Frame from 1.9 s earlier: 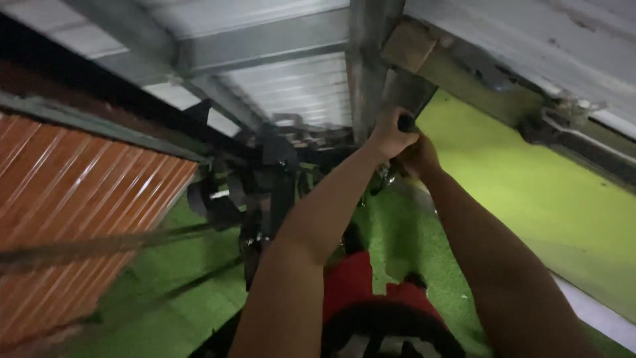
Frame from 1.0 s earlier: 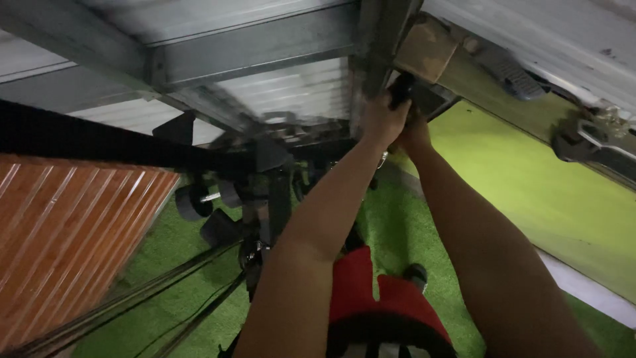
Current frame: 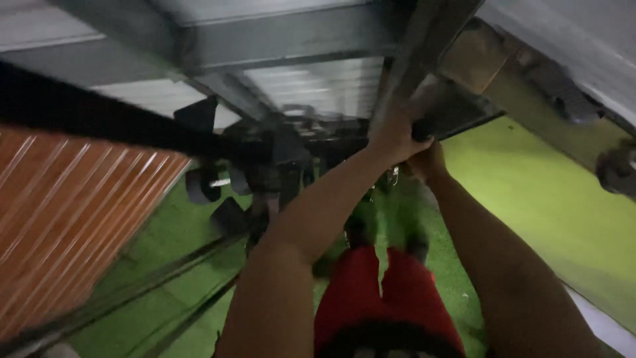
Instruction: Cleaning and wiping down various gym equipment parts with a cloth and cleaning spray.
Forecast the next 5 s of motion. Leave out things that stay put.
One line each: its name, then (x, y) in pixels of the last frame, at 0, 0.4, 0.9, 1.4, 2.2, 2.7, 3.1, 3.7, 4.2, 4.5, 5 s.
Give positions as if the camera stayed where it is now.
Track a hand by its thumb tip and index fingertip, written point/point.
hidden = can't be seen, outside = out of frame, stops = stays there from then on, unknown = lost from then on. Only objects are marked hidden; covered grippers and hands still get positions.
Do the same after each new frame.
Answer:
green cleaning cloth: hidden hidden hidden (344, 156) (345, 145) (353, 155) (358, 124) (346, 181) (334, 192) (285, 157) (282, 154)
black straight bar with chrome swivel: (414, 144) (390, 127) (357, 107) (352, 114) (348, 92) (358, 94) (326, 124) (326, 124) (326, 124) (326, 124) hidden
black pulldown bar with triangular grips: (289, 171) (289, 171) (289, 171) (289, 171) (289, 171) (289, 171) (289, 171) (289, 171) (289, 171) (220, 186) (212, 191)
left hand: (430, 139)/(414, 115) (406, 134)/(395, 112) (360, 124)/(353, 94) (348, 126)/(342, 105) (343, 87)/(320, 75) (351, 90)/(340, 77) (338, 105)/(317, 93) (329, 200)/(316, 191) (320, 203)/(307, 199) (269, 151)/(275, 153) (262, 151)/(266, 148)
right hand: (408, 149)/(409, 137) (375, 144)/(383, 131) (334, 128)/(339, 107) (329, 127)/(333, 124) (345, 95)/(340, 88) (335, 125)/(347, 98) (348, 130)/(351, 104) (338, 182)/(336, 154) (327, 194)/(326, 172) (288, 167)/(285, 148) (270, 149)/(274, 147)

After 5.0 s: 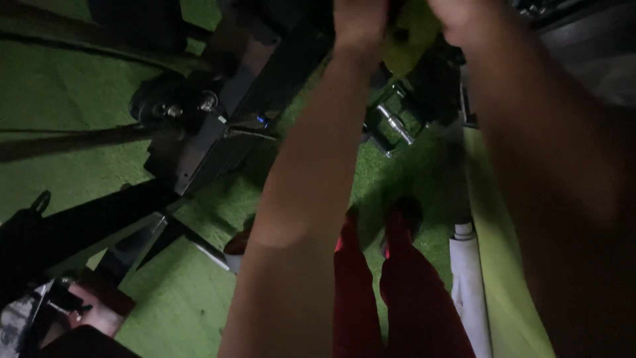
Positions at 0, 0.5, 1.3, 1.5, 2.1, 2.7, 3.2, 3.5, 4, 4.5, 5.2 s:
green cleaning cloth: (410, 35) (403, 89) outside outside outside hidden outside outside outside outside outside
left hand: outside (370, 91)/(361, 84) unknown
right hand: (402, 8)/(406, 10) (404, 84)/(403, 63) outside outside unknown

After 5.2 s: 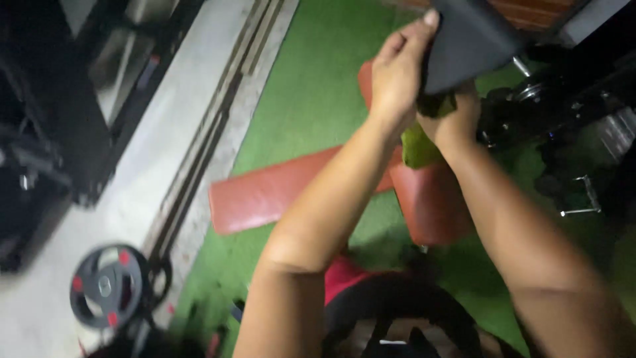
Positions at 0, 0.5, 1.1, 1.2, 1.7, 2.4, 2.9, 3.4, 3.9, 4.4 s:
green cleaning cloth: (423, 134) (483, 140) (445, 152) (434, 156) (409, 154) (392, 151) (392, 151) (389, 149) (389, 153) (405, 148)
black pulldown bar with triangular grips: (452, 80) (416, 72) (435, 128) (421, 138) (400, 148) (400, 145) (410, 127) (405, 123) (394, 120) (381, 178)
clear spray bottle with white trigger: (405, 163) (405, 163) (405, 163) (405, 163) (405, 163) (405, 163) (388, 116) (380, 123) (363, 65) (375, 109)
left hand: (426, 16)/(431, 20) (395, 67)/(405, 71) (313, 148)/(320, 142) (303, 157)/(310, 152) (301, 161)/(315, 173) (330, 163)/(315, 161) (381, 153)/(387, 141) (369, 157)/(373, 147) (351, 123)/(351, 112) (374, 151)/(368, 144)
right hand: (411, 99)/(428, 70) (481, 121)/(502, 100) (441, 128)/(451, 130) (428, 133)/(441, 135) (400, 145)/(412, 144) (383, 150)/(398, 139) (385, 153)/(398, 132) (382, 153)/(392, 135) (388, 155)/(395, 126) (435, 133)/(403, 132)

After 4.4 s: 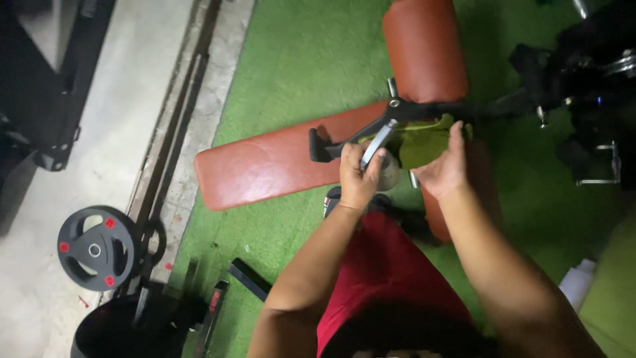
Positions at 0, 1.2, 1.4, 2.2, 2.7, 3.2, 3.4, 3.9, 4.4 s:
green cleaning cloth: (422, 142) (383, 153) (368, 143) (383, 177) (380, 214) (395, 219) (394, 218) (383, 216) (347, 204)
clear spray bottle with white trigger: (382, 161) (319, 189) (328, 196) (329, 239) (344, 279) (339, 292) (340, 300) (333, 305) (303, 287)
left hand: (386, 155)/(378, 147) (324, 176)/(316, 171) (337, 183)/(327, 174) (356, 206)/(349, 198) (374, 243)/(375, 226) (369, 259)/(368, 240) (373, 266)/(368, 250) (365, 264)/(356, 253) (333, 260)/(326, 241)
right hand: (457, 125)/(419, 121) (410, 133)/(379, 130) (385, 137)/(366, 128) (405, 164)/(383, 156) (403, 208)/(381, 198) (405, 228)/(397, 206) (404, 229)/(395, 208) (392, 227)/(382, 210) (349, 214)/(346, 205)

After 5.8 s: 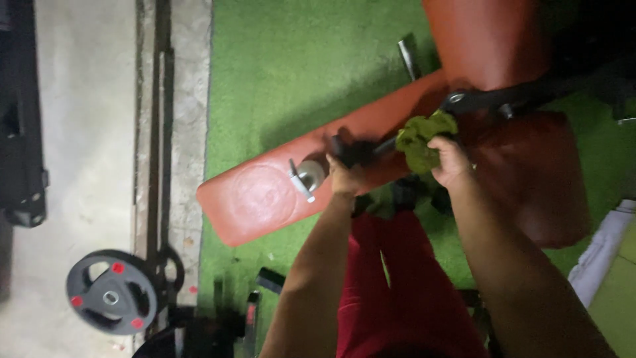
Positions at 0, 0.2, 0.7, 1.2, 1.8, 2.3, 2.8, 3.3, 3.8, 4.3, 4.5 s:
green cleaning cloth: (425, 139) (426, 137) (476, 89) outside (426, 44) outside outside outside outside outside outside
black pulldown bar with triangular grips: (461, 101) (462, 102) (472, 74) outside outside outside outside outside outside outside outside
left hand: (354, 164)/(329, 149) (352, 160)/(345, 158) (363, 126)/(326, 102) outside outside outside outside outside outside outside outside
right hand: (430, 141)/(422, 131) (431, 138)/(422, 127) (495, 87)/(472, 64) outside outside outside outside outside outside outside outside

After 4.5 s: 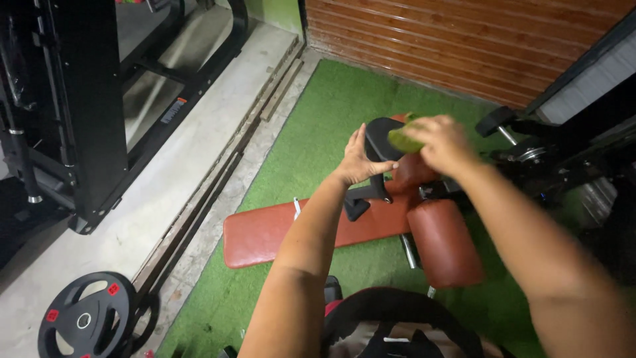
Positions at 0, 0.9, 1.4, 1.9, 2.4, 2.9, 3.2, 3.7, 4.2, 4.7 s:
green cleaning cloth: (406, 136) (400, 108) (403, 106) (403, 108) (375, 130) (424, 134) (391, 155) (444, 119) (430, 129) (467, 207)
black pulldown bar with triangular grips: (378, 188) (379, 192) (378, 193) (378, 190) (377, 189) (377, 193) (381, 192) (388, 191) (389, 190) (399, 224)
left hand: (395, 170)/(359, 123) (402, 176)/(371, 127) (403, 174)/(369, 126) (404, 172)/(370, 123) (397, 171)/(375, 127) (390, 169)/(357, 123) (391, 148)/(377, 120) (405, 144)/(388, 119) (400, 147)/(386, 129) (386, 210)/(397, 219)
right hand: (428, 146)/(406, 130) (406, 116)/(407, 91) (403, 118)/(403, 95) (405, 121)/(403, 95) (385, 144)/(375, 121) (436, 145)/(423, 129) (401, 165)/(406, 140) (445, 127)/(457, 108) (432, 138)/(447, 122) (471, 212)/(479, 192)

